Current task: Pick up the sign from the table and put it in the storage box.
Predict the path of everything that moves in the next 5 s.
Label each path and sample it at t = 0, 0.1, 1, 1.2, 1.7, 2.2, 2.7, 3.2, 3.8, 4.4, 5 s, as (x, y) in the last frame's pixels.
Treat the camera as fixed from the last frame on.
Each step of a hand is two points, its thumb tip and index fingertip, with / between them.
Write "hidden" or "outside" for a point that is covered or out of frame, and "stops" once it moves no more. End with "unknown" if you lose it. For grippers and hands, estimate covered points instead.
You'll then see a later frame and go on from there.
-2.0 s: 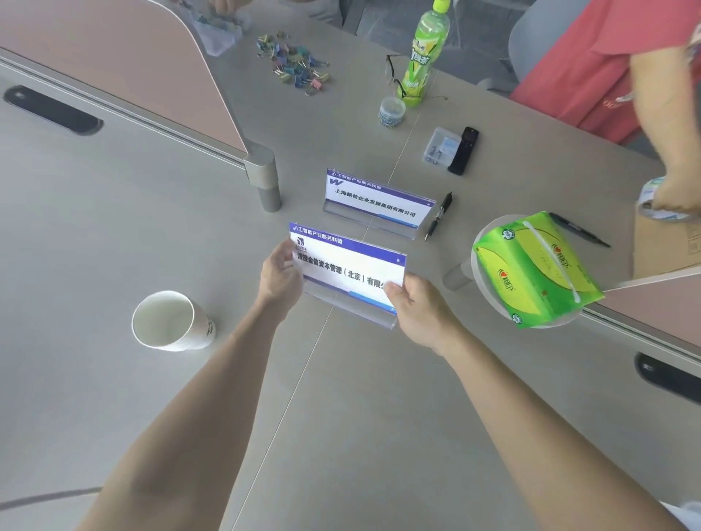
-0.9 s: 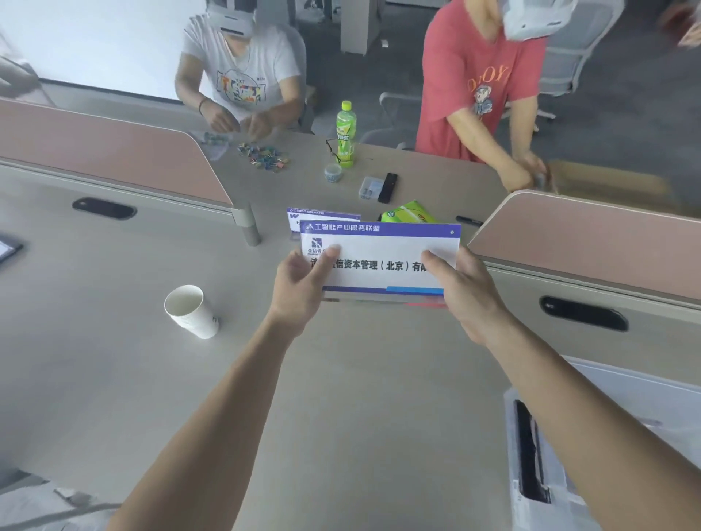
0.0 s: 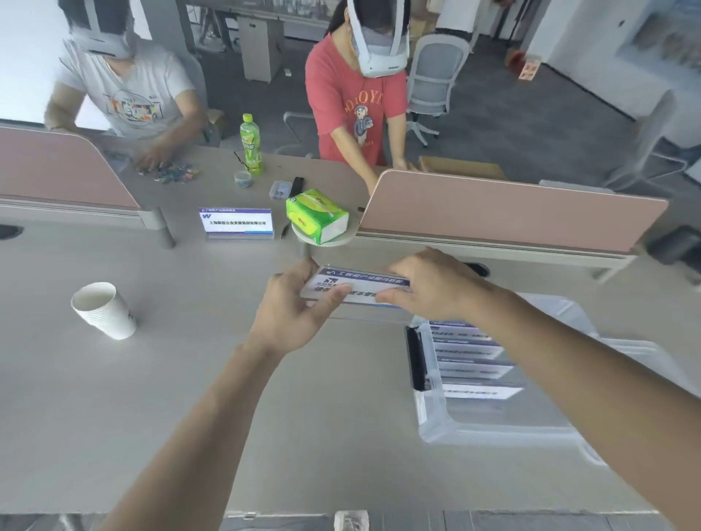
white and purple name sign with square logo: (357, 289) (373, 300) (534, 351) (529, 364) (518, 385) (491, 405) (484, 414) (469, 415) (471, 414) (479, 411) (479, 411)
left hand: (350, 282)/(324, 295) (372, 297)/(341, 298) (537, 345)/(509, 335) (521, 362)/(497, 353) (518, 382)/(492, 374) (466, 332)/(445, 315) (439, 333)/(424, 314) (438, 333)/(424, 313) (440, 335)/(424, 313) (438, 324)/(441, 327) (329, 370)/(344, 391)
right hand: (372, 293)/(399, 290) (391, 304)/(422, 302) (543, 358)/(562, 356) (550, 367)/(531, 352) (542, 383)/(523, 379) (512, 400)/(514, 406) (501, 411)/(510, 419) (481, 414)/(468, 410) (483, 412)/(473, 409) (489, 360)/(495, 372) (422, 368)/(441, 385)

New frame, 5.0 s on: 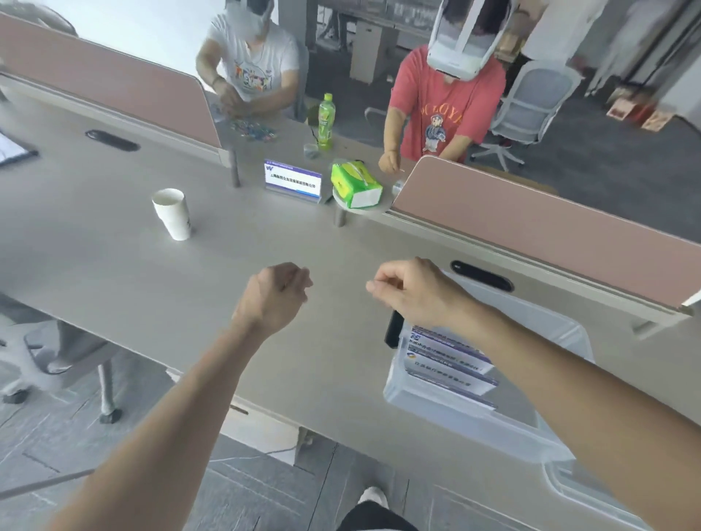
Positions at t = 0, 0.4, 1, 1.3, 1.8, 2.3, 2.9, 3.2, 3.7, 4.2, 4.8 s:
white and purple name sign with W logo: (292, 181) (292, 181) (292, 181) (292, 181) (292, 181) (293, 177) (283, 177) (271, 162) (284, 149) (344, 152) (417, 214)
left hand: (303, 269)/(309, 289) (247, 250)/(254, 269) (264, 215)/(260, 231) (246, 214)/(229, 216) (235, 167)/(238, 177) (264, 166)/(255, 162) (256, 164)/(253, 171) (239, 151)/(239, 164) (242, 127)/(246, 145) (307, 127)/(307, 138) (394, 194)/(393, 203)
right hand: (371, 282)/(382, 300) (318, 239)/(328, 254) (315, 201)/(317, 212) (292, 191)/(293, 201) (289, 170)/(295, 176) (307, 175)/(318, 183) (311, 180)/(308, 186) (303, 159)/(297, 163) (328, 151)/(321, 157) (397, 153)/(390, 161) (456, 204)/(490, 192)

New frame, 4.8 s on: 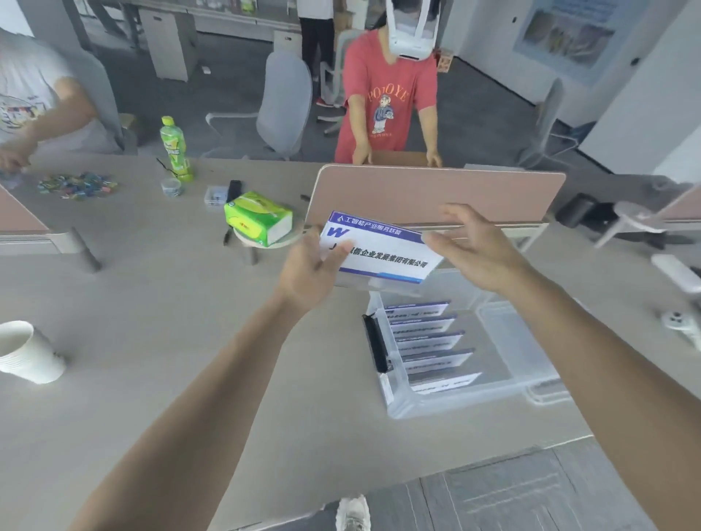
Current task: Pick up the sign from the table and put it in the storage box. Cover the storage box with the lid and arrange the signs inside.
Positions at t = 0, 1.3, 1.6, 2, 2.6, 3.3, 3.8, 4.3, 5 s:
white and purple name sign with W logo: (381, 251) (548, 277) (530, 295) (507, 314) (481, 329) (468, 337) stops
left hand: (350, 239)/(348, 246) (556, 263)/(537, 254) (561, 308)/(544, 282) (534, 324)/(509, 295) (502, 340)/(485, 343) (452, 320)/(453, 323) (460, 320)/(466, 323) (514, 312)/(520, 318) (623, 344)/(603, 339)
right hand: (423, 232)/(437, 205) (544, 255)/(552, 264) (527, 272)/(530, 277) (505, 291)/(514, 297) (479, 315)/(481, 318) (465, 321)/(469, 327) (461, 320)/(474, 330) (529, 284)/(528, 300) (652, 324)/(647, 335)

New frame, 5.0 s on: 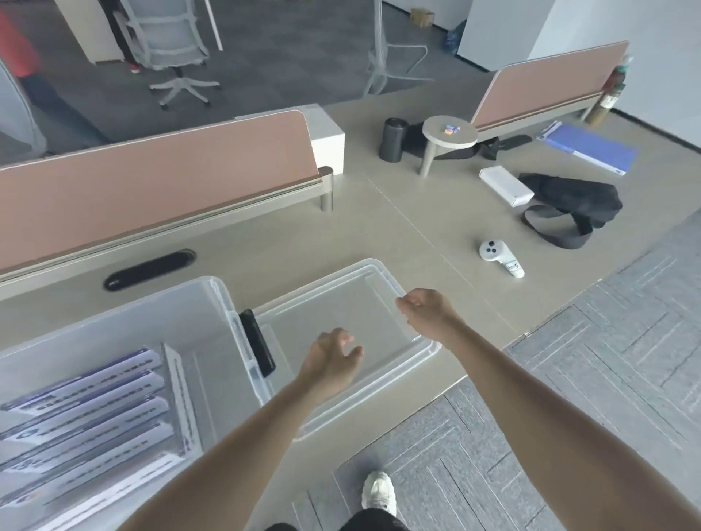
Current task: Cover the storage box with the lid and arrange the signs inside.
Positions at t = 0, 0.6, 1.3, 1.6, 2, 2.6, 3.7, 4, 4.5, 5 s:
clear plastic box lid: (334, 342) (332, 340) (341, 317) (351, 278) (354, 176) (197, 266) (30, 348) (102, 358) (142, 391) (158, 391)
left hand: (359, 345)/(352, 335) (361, 385)/(332, 353) (367, 414)/(339, 340) (362, 361)/(341, 318) (340, 224)/(322, 222) (53, 328)/(96, 292) outside outside outside outside
right hand: (401, 300)/(403, 313) (412, 310)/(420, 313) (414, 274)/(418, 287) (417, 218)/(422, 235) (402, 172)/(417, 166) (320, 269)/(297, 278) (144, 272)/(160, 280) (187, 281)/(204, 292) (221, 324)/(243, 319) (230, 327)/(250, 319)

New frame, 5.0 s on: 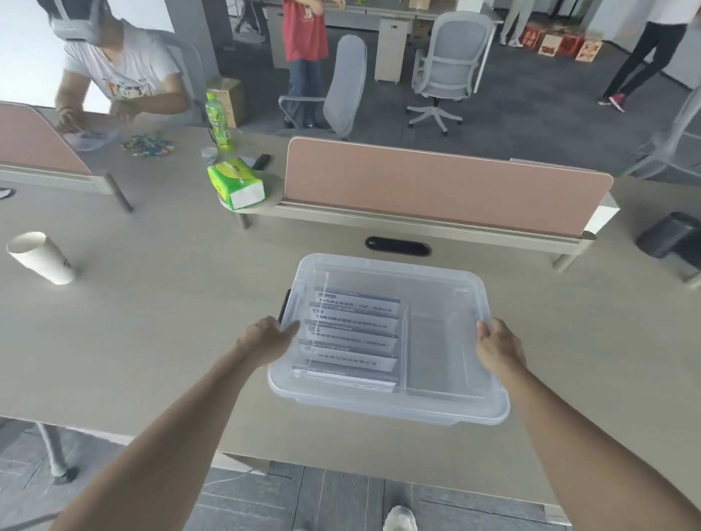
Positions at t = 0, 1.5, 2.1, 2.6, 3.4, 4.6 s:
left hand: (294, 323)/(279, 336) (294, 304)/(278, 314) (295, 306)/(283, 312) (294, 307)/(283, 312) (311, 303)/(288, 296) (346, 331)/(341, 302)
right hand: (483, 322)/(491, 325) (481, 319)/(494, 336) (482, 322)/(495, 335) (481, 323)/(496, 335) (476, 313)/(494, 315) (413, 345)/(425, 311)

